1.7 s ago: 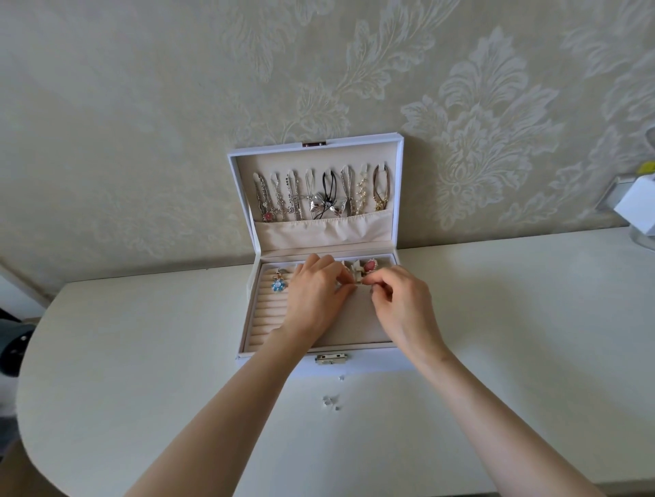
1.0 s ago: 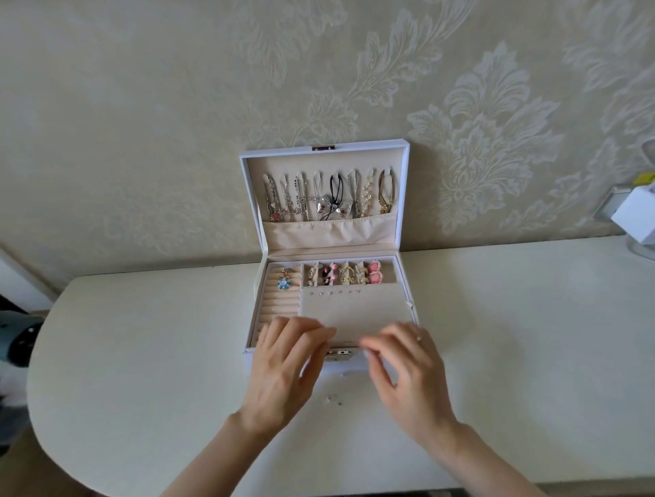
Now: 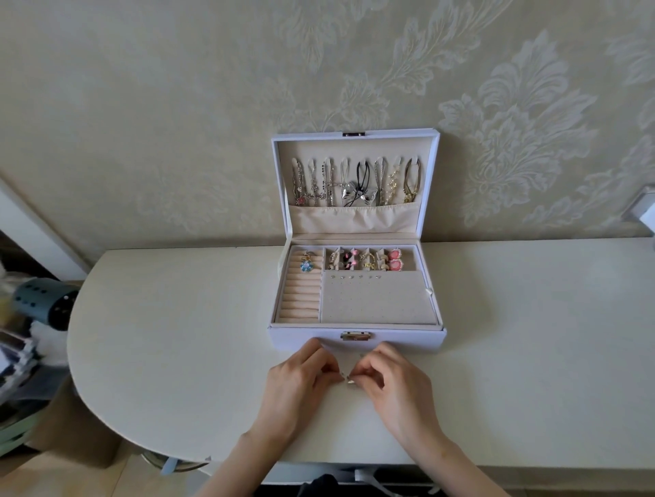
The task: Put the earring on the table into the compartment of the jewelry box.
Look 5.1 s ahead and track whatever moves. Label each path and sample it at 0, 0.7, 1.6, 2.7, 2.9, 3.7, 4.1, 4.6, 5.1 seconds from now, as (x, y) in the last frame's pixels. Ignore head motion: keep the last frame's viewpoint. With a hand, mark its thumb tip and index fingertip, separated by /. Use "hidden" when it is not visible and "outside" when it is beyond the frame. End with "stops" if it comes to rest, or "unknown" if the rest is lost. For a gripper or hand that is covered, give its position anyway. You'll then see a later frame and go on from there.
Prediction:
small stud earring: (348, 379) (351, 376) (350, 365) (358, 268) (369, 279) (366, 282) (363, 282) (365, 270) (374, 274)
small stud earring: (342, 377) (343, 376) (340, 369) (345, 275) (347, 276) (346, 279) (346, 279) (323, 263) (324, 263)
left hand: (338, 372)/(328, 371) (340, 371)/(335, 370) (334, 366)/(334, 367) (344, 279)/(342, 275) (347, 281)/(343, 277) (348, 282)/(339, 268) (348, 282)/(340, 268) (322, 265)/(318, 263) (323, 267)/(320, 267)
right hand: (351, 382)/(358, 379) (355, 380)/(361, 376) (360, 374)/(355, 372) (369, 283)/(358, 271) (370, 285)/(361, 261) (370, 285)/(356, 254) (367, 284)/(354, 255) (372, 275)/(365, 268) (374, 276)/(372, 272)

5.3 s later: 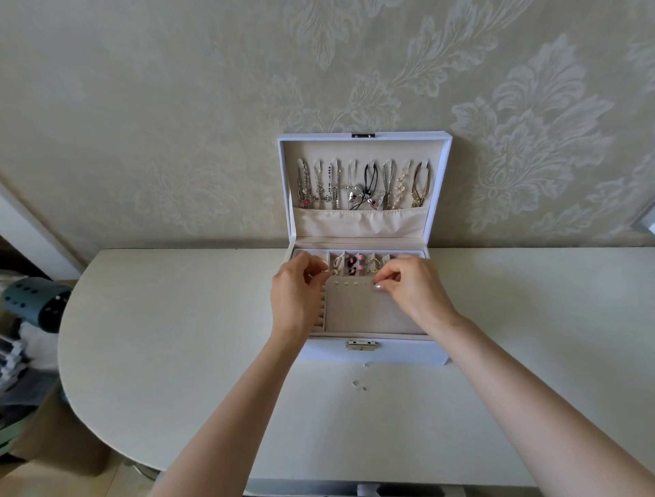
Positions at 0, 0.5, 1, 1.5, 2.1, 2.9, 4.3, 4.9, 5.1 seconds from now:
small stud earring: (375, 284) (376, 283) (381, 279) (380, 274) (384, 272) (381, 274) (381, 272) (379, 273) (366, 280)
small stud earring: (329, 271) (337, 273) (338, 284) (336, 283) (338, 283) (336, 284) (348, 284) (344, 277) (333, 270)
left hand: (326, 273)/(324, 272) (333, 278)/(333, 278) (332, 289)/(330, 287) (330, 286)/(332, 286) (332, 286)/(331, 287) (331, 289)/(329, 288) (346, 289)/(343, 285) (343, 280)/(336, 280) (330, 271)/(329, 275)
right hand: (377, 284)/(375, 282) (380, 286)/(375, 282) (384, 282)/(382, 274) (390, 277)/(380, 273) (388, 275)/(379, 264) (387, 276)/(376, 253) (381, 275)/(383, 264) (381, 276)/(379, 268) (368, 283)/(367, 278)

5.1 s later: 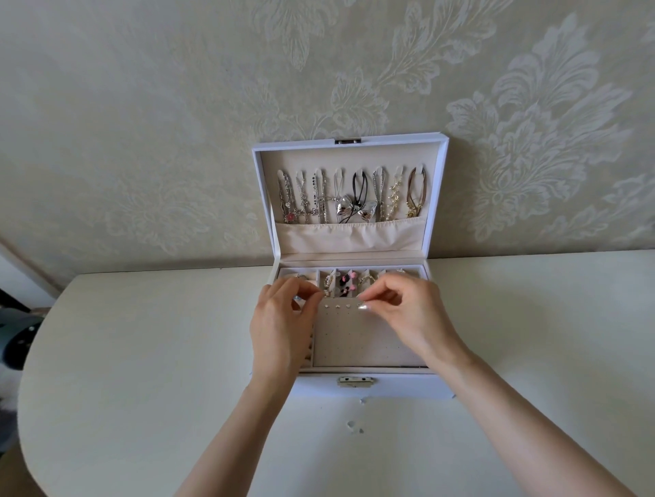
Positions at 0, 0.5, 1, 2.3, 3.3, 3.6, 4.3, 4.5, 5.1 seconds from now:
small stud earring: (359, 303) (327, 308) (324, 308) hidden hidden hidden (329, 313) stops
small stud earring: (322, 292) (311, 292) (309, 291) (337, 307) (342, 311) stops
small stud earring: (363, 401) (363, 401) (363, 401) (363, 401) (363, 401) (363, 401) (363, 401) (366, 409) (356, 412)
left hand: (319, 294)/(317, 298) (304, 292)/(307, 289) (301, 291)/(305, 288) (335, 309)/(336, 309) (338, 314)/(335, 313) (346, 320)/(342, 322) (357, 452)/(338, 416) (354, 439)/(343, 421) (347, 429)/(338, 425)
right hand: (362, 306)/(360, 302) (328, 308)/(332, 308) (326, 305)/(326, 305) (377, 305)/(375, 312) (377, 306)/(376, 316) (378, 305)/(376, 312) (375, 420)/(369, 407) (368, 420)/(365, 407) (359, 424)/(363, 412)

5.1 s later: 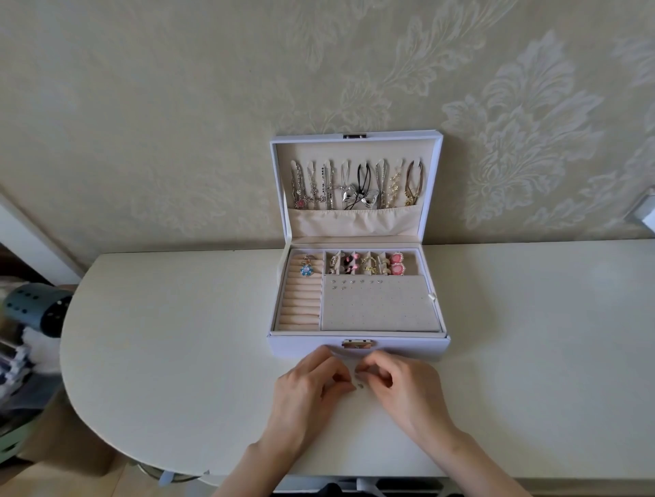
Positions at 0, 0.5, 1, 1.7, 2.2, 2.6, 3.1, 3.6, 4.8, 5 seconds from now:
small stud earring: (356, 373) (357, 373) (376, 283) (370, 280) (374, 278) (373, 282) (374, 279) (386, 274) (392, 279) (391, 279)
small stud earring: (351, 382) (351, 380) (356, 284) (352, 282) (351, 281) (352, 288) (350, 280) (340, 274) (381, 285) (380, 284)
left hand: (349, 383)/(341, 381) (354, 384)/(344, 378) (354, 286)/(349, 290) (351, 283)/(348, 274) (351, 283)/(346, 278) (353, 290)/(348, 285) (349, 283)/(344, 279) (339, 277)/(337, 277) (379, 285)/(376, 281) (376, 282)/(374, 281)
right hand: (358, 382)/(363, 371) (361, 381)/(363, 373) (377, 287)/(380, 288) (375, 284)/(367, 272) (383, 281)/(375, 266) (379, 286)/(373, 265) (381, 284)/(378, 278) (392, 279)/(389, 274) (391, 282)/(395, 273) (392, 283)/(396, 274)

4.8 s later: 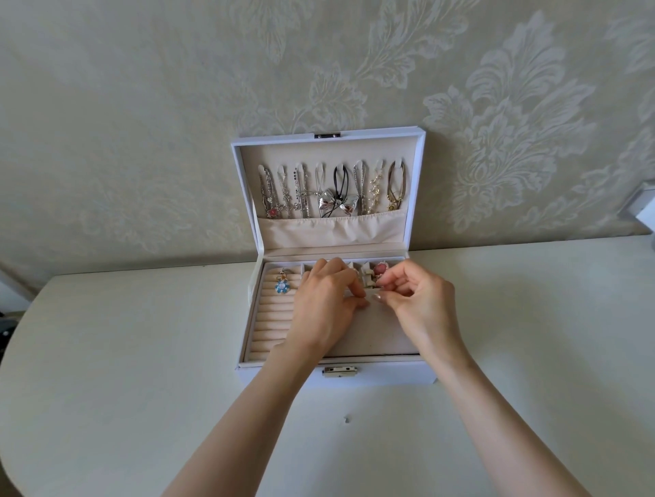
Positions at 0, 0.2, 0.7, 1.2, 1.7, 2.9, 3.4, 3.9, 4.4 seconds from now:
small stud earring: (377, 293) (376, 293) (377, 291) (372, 294) (366, 300) (345, 299) (345, 302) stops
left hand: (363, 300)/(359, 296) (360, 296)/(357, 295) (361, 302)/(360, 300) (361, 301)/(361, 299) (364, 299)/(358, 297) (340, 304)/(336, 300) (345, 320)/(341, 315) (348, 424)/(335, 413) (350, 425)/(343, 422)
right hand: (377, 296)/(380, 287) (377, 297)/(381, 288) (378, 293)/(378, 286) (375, 296)/(372, 271) (366, 303)/(359, 276) (388, 277)/(381, 275) (386, 283)/(379, 279) (374, 414)/(368, 395) (375, 420)/(360, 408)

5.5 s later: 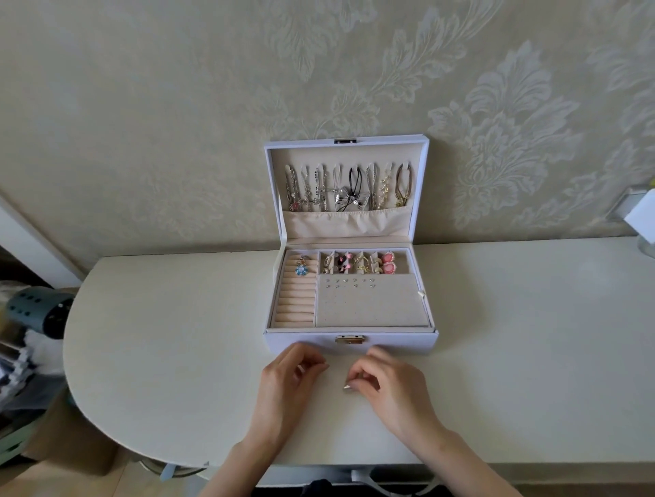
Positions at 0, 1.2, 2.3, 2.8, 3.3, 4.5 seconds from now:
small stud earring: (347, 384) (343, 369) (358, 266) (358, 275) (364, 271) (361, 281)
small stud earring: (326, 363) (327, 354) (344, 268) (341, 274) (344, 275) (348, 281)
left hand: (320, 368)/(322, 369) (322, 360)/(325, 361) (340, 272)/(341, 271) (338, 278)/(337, 274) (342, 277)/(342, 273) (345, 281)/(343, 278)
right hand: (345, 387)/(353, 380) (340, 377)/(351, 371) (368, 279)/(357, 270) (362, 278)/(359, 276) (372, 279)/(361, 267) (373, 284)/(356, 268)

